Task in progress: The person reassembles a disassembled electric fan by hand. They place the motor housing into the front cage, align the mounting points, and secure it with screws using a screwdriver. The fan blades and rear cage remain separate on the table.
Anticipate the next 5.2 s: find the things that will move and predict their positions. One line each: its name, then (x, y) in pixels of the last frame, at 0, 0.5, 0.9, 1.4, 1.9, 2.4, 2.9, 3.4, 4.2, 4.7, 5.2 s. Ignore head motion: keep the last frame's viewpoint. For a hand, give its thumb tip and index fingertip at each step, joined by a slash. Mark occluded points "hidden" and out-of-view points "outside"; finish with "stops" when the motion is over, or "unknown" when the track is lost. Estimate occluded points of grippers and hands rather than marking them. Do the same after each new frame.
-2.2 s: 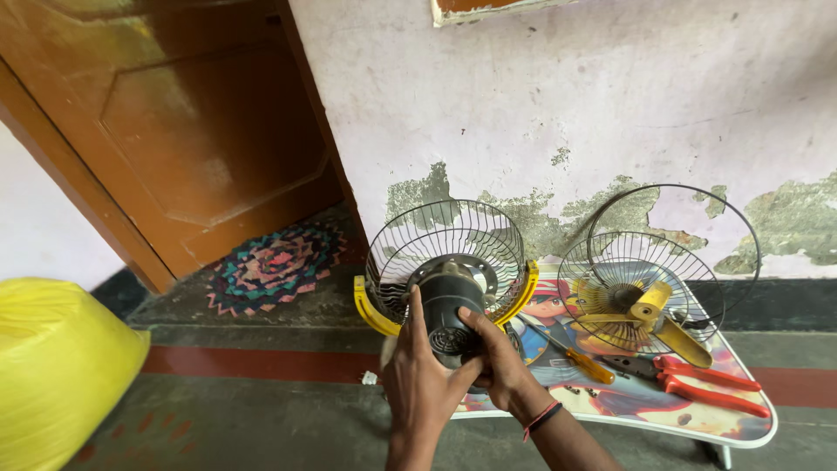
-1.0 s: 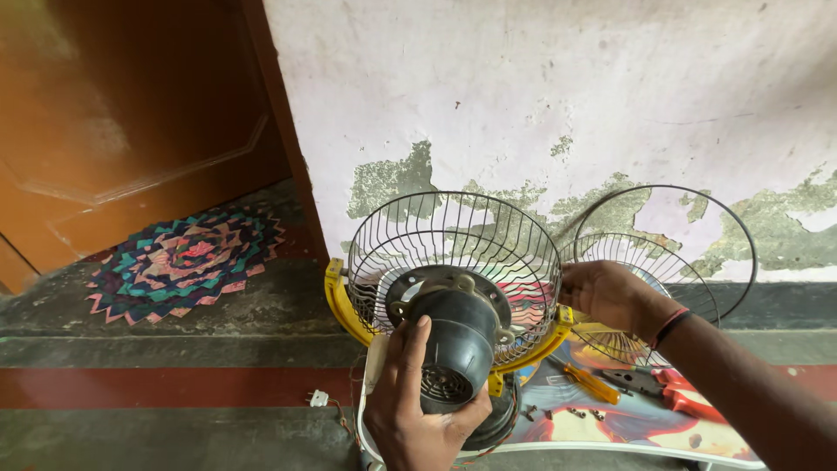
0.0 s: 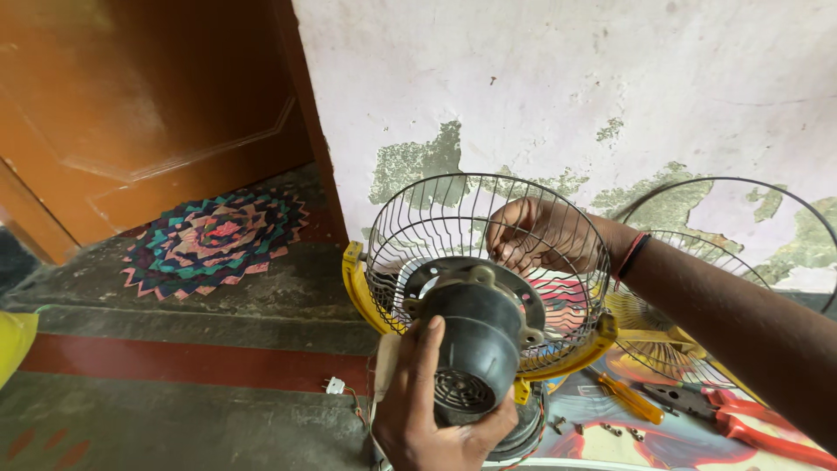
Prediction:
black fan motor housing: (471, 347) (470, 348) (467, 346) (466, 346) (466, 344) (469, 345) (467, 343) (464, 333) (460, 335) (468, 323) (474, 340)
wire fan cage on yellow stand: (484, 255) (479, 257) (477, 256) (481, 255) (480, 254) (482, 255) (478, 253) (477, 247) (460, 263) (486, 268) (483, 279)
left hand: (499, 386)/(434, 319) (501, 387)/(433, 319) (497, 386)/(427, 318) (497, 384)/(426, 317) (499, 385)/(428, 315) (498, 386)/(425, 320) (500, 381)/(428, 315) (498, 374)/(423, 309) (513, 387)/(412, 310) (458, 262)/(453, 135) (467, 270)/(471, 197)
right hand: (504, 256)/(495, 251) (498, 261)/(484, 260) (494, 272)/(477, 267) (492, 269)/(478, 264) (499, 270)/(481, 263) (491, 268)/(478, 265) (490, 267)/(473, 264) (483, 230)/(455, 226) (507, 253)/(434, 210) (510, 249)/(453, 213) (515, 255)/(461, 228)

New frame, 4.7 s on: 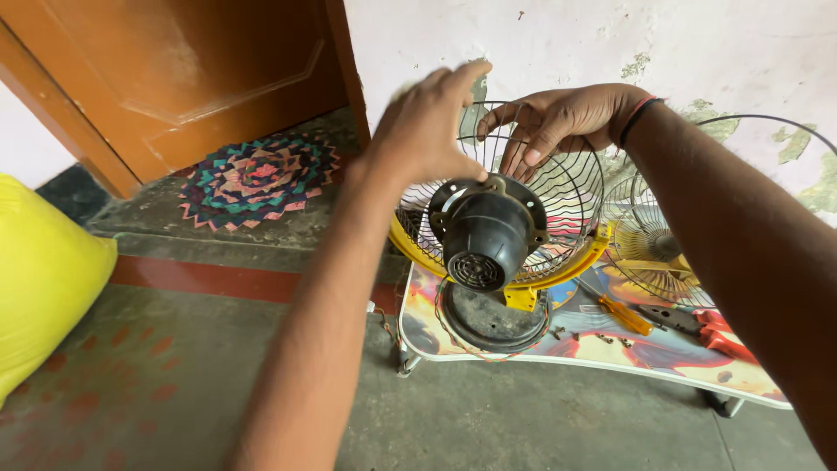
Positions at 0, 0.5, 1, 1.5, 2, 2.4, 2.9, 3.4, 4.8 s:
black fan motor housing: (487, 235) (490, 249) (493, 249) (503, 242) (507, 237) (513, 237) (511, 237) (511, 236) (504, 236)
small metal screw: hidden hidden hidden hidden hidden hidden hidden (553, 208) (512, 188)
left hand: (480, 180)/(480, 63) (487, 185)/(494, 126) (490, 195)/(504, 117) (493, 190)/(503, 122) (503, 187)/(499, 131) stops
right hand: (526, 167)/(477, 141) (531, 173)/(484, 155) (527, 172)/(487, 156) (585, 130)/(601, 97) (621, 336)/(614, 329) (618, 337)/(616, 339) (605, 333)/(605, 332) (560, 215)/(559, 205) (518, 186)/(542, 160)

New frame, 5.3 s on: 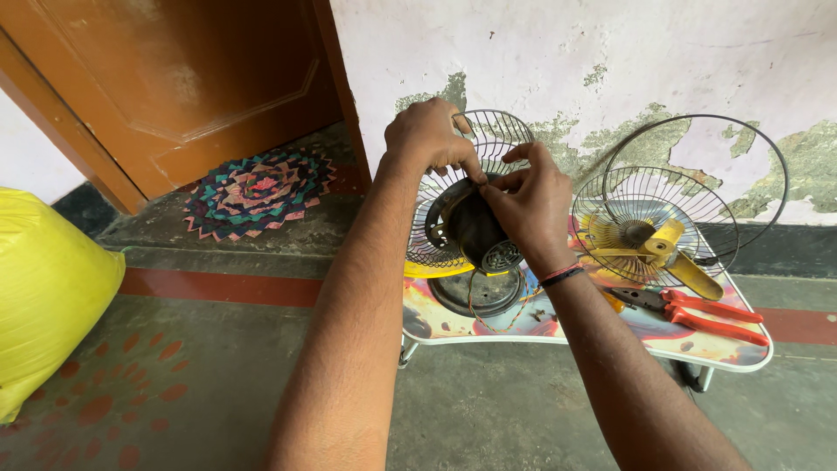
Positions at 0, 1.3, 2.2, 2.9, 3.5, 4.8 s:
small metal screw: (481, 184) (479, 186) (477, 182) (473, 185) (478, 181) (531, 177)
right hand: (486, 188)/(508, 161) (480, 191)/(510, 150) (482, 181)/(507, 139) (477, 193)/(491, 187) (481, 186)/(492, 188) (535, 180)/(526, 179)

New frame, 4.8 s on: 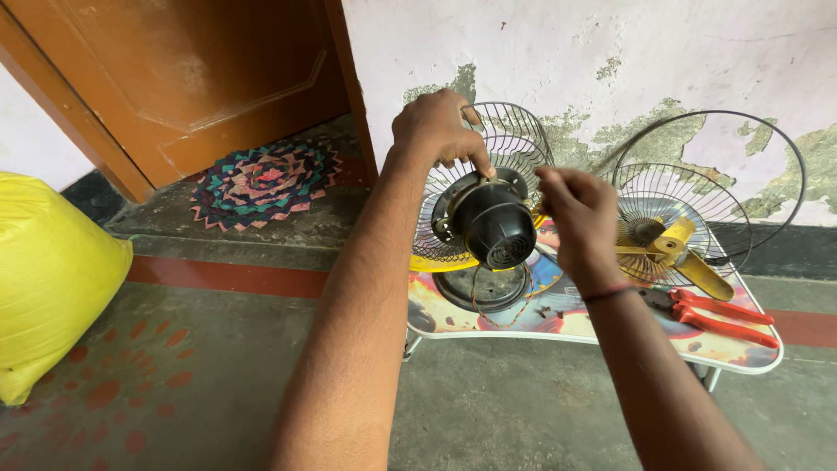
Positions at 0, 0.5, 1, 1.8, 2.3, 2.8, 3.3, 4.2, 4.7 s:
black fan motor housing: (493, 224) (503, 209) (500, 205) (496, 206) (495, 209) (491, 209) stops
wire fan cage on yellow stand: (476, 175) (465, 180) (464, 179) (459, 180) stops
small metal screw: (539, 171) (546, 172) (553, 172) (487, 166) stops
left hand: (484, 174)/(469, 127) (486, 161)/(447, 136) (480, 160)/(439, 129) stops
right hand: (543, 174)/(534, 173) (565, 221)/(548, 225) (561, 175)/(557, 169) (496, 171)/(497, 161) (493, 172)/(497, 161) (488, 172)/(496, 150) (489, 170)/(501, 134) (490, 169)/(508, 120) (490, 164)/(505, 122)

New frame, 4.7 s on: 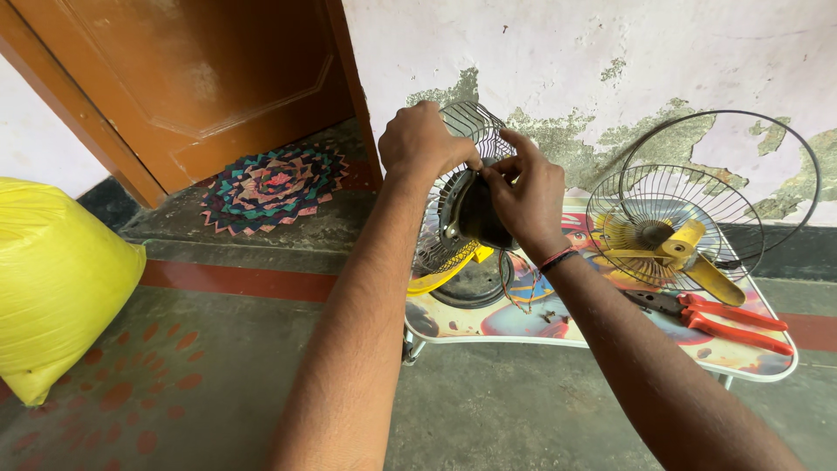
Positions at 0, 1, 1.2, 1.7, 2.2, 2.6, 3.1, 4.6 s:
black fan motor housing: (483, 215) (480, 215) (481, 216) (479, 215) (481, 215) (481, 213) (497, 208) (501, 205)
left hand: (473, 165)/(435, 131) (471, 165)/(435, 134) (473, 164)/(435, 133) (471, 165)/(435, 134) (472, 164)/(435, 133) (471, 163)/(435, 134) (474, 161)/(434, 127) (483, 146)/(432, 81)
right hand: (486, 170)/(500, 128) (489, 174)/(505, 124) (489, 166)/(505, 118) (490, 174)/(503, 123) (490, 174)/(506, 121) (487, 174)/(504, 116) (548, 227)/(558, 201) (578, 295)/(585, 281)

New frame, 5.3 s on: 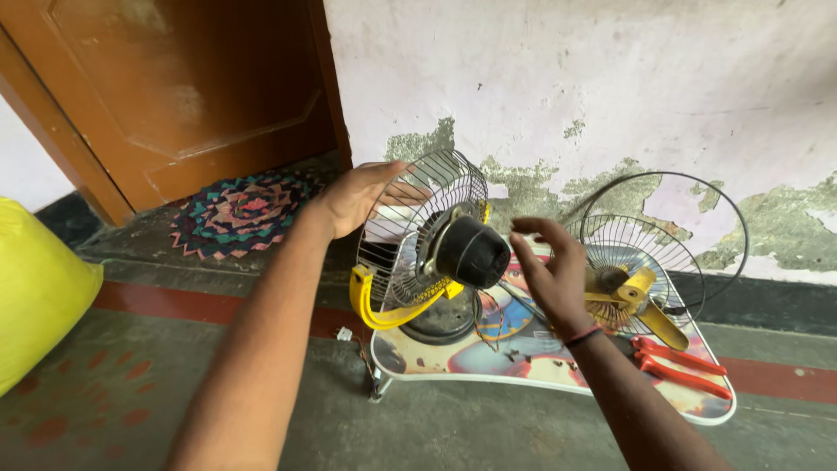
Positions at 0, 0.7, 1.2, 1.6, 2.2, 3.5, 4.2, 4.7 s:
left hand: (398, 167)/(422, 178) (429, 202)/(446, 189) (430, 206)/(448, 183) (427, 205)/(442, 194) (429, 208)/(442, 191) (427, 195)/(394, 143) (512, 347)/(518, 344) (524, 347)/(519, 340)
right hand: (513, 237)/(516, 223) (458, 247)/(482, 213) (464, 219)/(474, 211) (464, 214)/(471, 216) (465, 214)/(474, 217) (541, 339)/(540, 329) (559, 326)/(555, 320) (560, 324)/(555, 320)

